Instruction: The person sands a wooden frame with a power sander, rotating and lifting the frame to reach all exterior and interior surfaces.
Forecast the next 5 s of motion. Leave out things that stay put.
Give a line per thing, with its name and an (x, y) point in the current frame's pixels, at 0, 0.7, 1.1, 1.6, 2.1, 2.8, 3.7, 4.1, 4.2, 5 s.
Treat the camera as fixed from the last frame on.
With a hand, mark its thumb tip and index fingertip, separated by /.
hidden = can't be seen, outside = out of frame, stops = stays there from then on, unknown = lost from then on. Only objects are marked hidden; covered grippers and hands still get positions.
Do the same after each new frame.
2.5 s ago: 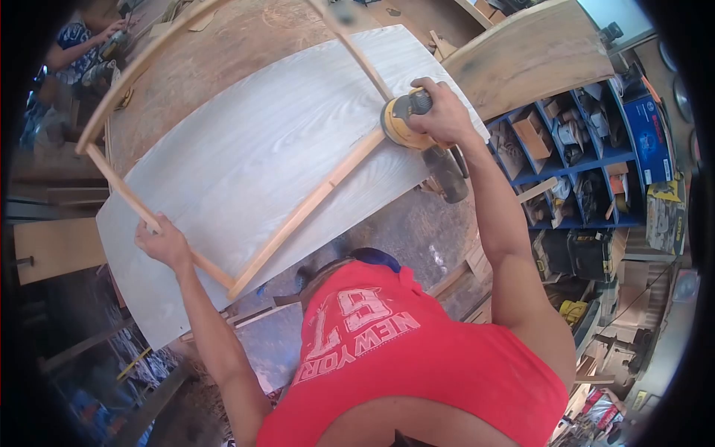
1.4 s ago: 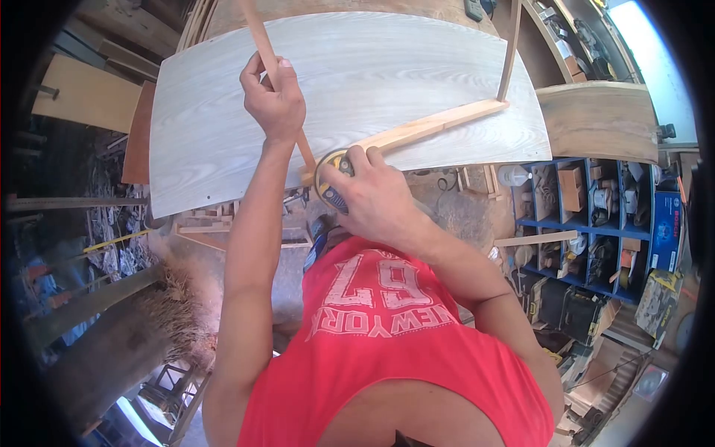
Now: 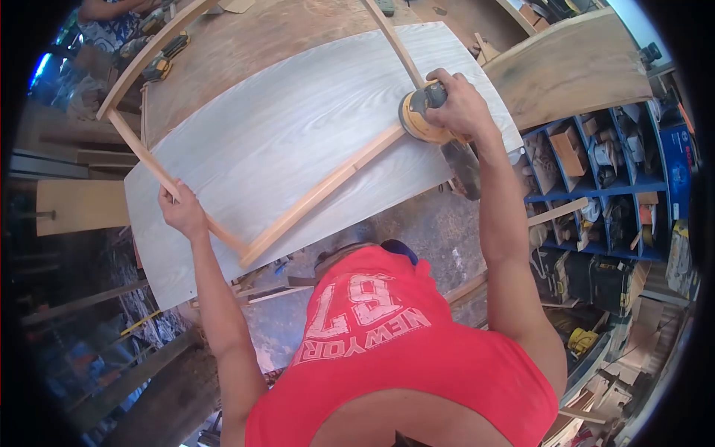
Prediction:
rectangular wooden frame: (263, 106) (285, 120) (282, 133) (271, 140) (284, 125) (295, 122) (298, 124) (298, 124) (286, 125) (263, 134)
yellow and black orbital sander: (431, 118) (342, 158) (311, 182) (261, 219) (291, 185) (449, 103) (362, 141) (359, 133) (401, 109) (222, 257)
left hand: (180, 182)/(169, 180) (194, 175)/(190, 174) (204, 179)/(199, 177) stops
right hand: (434, 112)/(433, 81) (345, 169)/(335, 136) (318, 184)/(306, 147) (263, 229)/(253, 195) (288, 193)/(287, 156) (445, 88)/(447, 61) (364, 152)/(354, 117) (360, 136)/(353, 100) (396, 101)/(394, 68) (235, 269)/(213, 247)

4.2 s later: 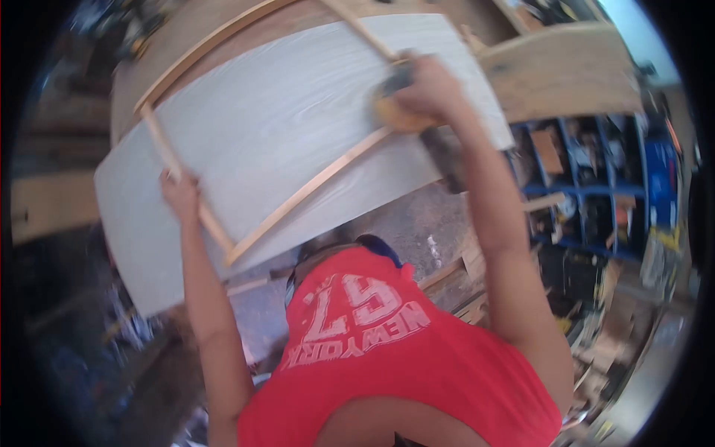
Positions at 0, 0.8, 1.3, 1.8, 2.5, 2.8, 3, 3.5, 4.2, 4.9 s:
rectangular wooden frame: (274, 112) (252, 122) (258, 123) (295, 121) (325, 126) (334, 123) stops
yellow and black orbital sander: (408, 105) (214, 265) (216, 262) (291, 244) (287, 286) (312, 275) (394, 237) (489, 183) (304, 290) (495, 184)
left hand: (184, 169)/(172, 166) (184, 170)/(172, 166) (187, 169)/(174, 163) (198, 170)/(183, 163) (228, 159)/(209, 145) stops
right hand: (404, 97)/(403, 61) (228, 278)/(203, 255) (218, 278)/(204, 254) (271, 271)/(253, 254) (263, 316)/(244, 301) (288, 298)/(277, 282) (375, 256)/(394, 228) (492, 189)/(514, 169) (283, 312)/(270, 299) (494, 186)/(513, 159)

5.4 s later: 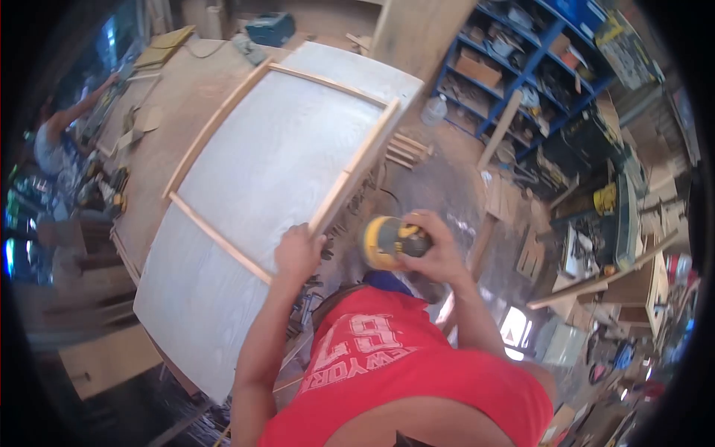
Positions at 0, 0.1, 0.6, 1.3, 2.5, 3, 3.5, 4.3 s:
rectangular wooden frame: (279, 165) (273, 160) (176, 100) (182, 102) (122, 214) (99, 265) (106, 238) (132, 261)
yellow and black orbital sander: (393, 244) (415, 239) (469, 109) outside hidden hidden (61, 65) hidden
left hand: (310, 235)/(292, 227) (310, 233)/(297, 231) (85, 170)/(69, 183) (62, 204)/(49, 199) (53, 315)/(39, 308) (60, 340)/(49, 323) (43, 304)/(53, 283) (45, 277)/(34, 275)
right hand: (402, 257)/(405, 223) (424, 252)/(426, 219) (488, 124)/(485, 76) unknown

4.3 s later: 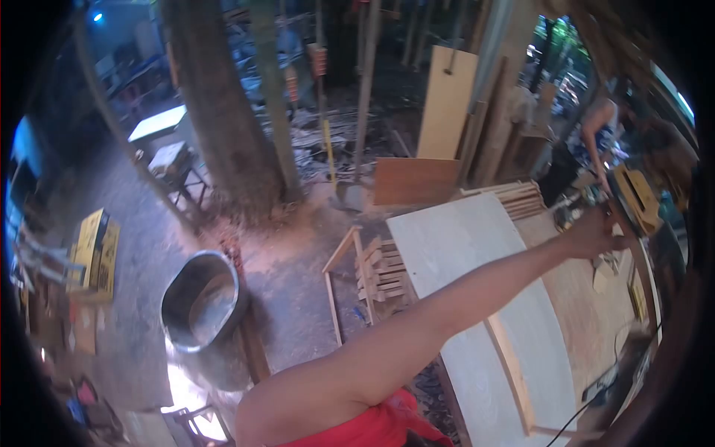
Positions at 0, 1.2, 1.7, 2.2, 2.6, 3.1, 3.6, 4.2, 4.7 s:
rectangular wooden frame: (581, 346) (604, 327) (606, 329) (607, 327) (606, 327) (607, 327) (604, 329) (607, 336) (607, 336)
yellow and black orbital sander: (639, 201) (650, 218) (662, 245) (664, 246) (663, 243) (663, 241) (658, 231) (666, 257) (661, 249)
left hand: (627, 249)/(630, 217) (631, 249)/(630, 223) (631, 251)/(627, 226) (629, 252)/(629, 226) (628, 251)/(629, 228) (630, 254)/(630, 229) (630, 253)/(627, 230) (631, 263)/(630, 233) (629, 262)/(631, 233)
right hand: (651, 164)/(640, 137) (662, 191)/(656, 148) (672, 224)/(669, 182) (670, 224)/(667, 184) (668, 217)/(665, 181) (667, 217)/(664, 177) (662, 206)/(658, 172) (675, 240)/(673, 201) (672, 227)/(669, 184)

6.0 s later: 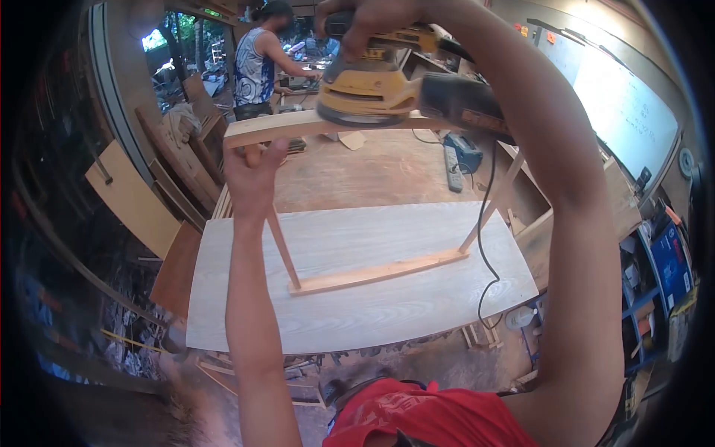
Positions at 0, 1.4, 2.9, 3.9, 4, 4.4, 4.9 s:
rectangular wooden frame: (378, 196) (401, 198) (415, 189) (417, 187) (415, 187) (413, 191) (420, 189)
yellow and black orbital sander: (374, 84) (439, 96) (456, 87) (438, 81) (444, 85) (478, 93) (489, 98)
left hand: (283, 141)/(259, 125) (262, 128)/(261, 136) (344, 123)/(351, 101) (346, 126)/(349, 99) (345, 126)/(349, 99) (346, 129)/(351, 100) (342, 122)/(350, 98)
right hand: (358, 57)/(325, 29) (430, 69)/(394, 28) (453, 66)/(425, 37) (429, 56)/(397, 24) (440, 61)/(404, 27) (469, 74)/(440, 40) (488, 81)/(451, 37)

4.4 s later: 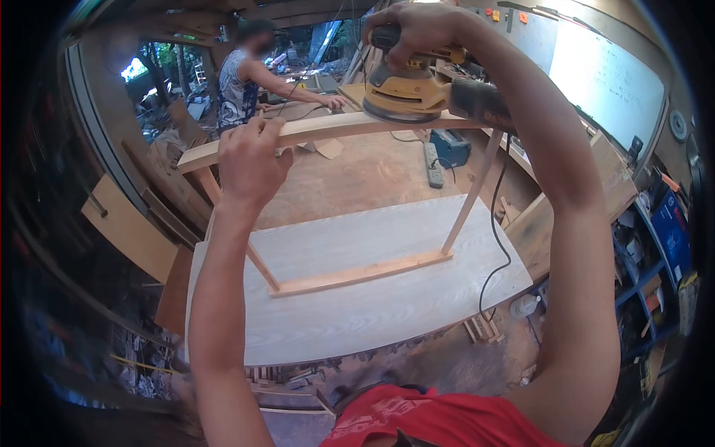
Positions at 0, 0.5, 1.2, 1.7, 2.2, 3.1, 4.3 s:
rectangular wooden frame: (357, 199) (366, 196) (347, 202) (340, 204) (354, 201) (389, 192) (363, 200)
yellow and black orbital sander: (413, 87) (425, 90) (408, 93) (424, 95) (450, 97) (518, 101) (392, 96)
right hand: (397, 69)/(367, 40) (414, 73)/(378, 35) (388, 68)/(358, 30) (403, 77)/(381, 50) (438, 74)/(414, 32) (510, 84)/(489, 57) (383, 78)/(353, 46)

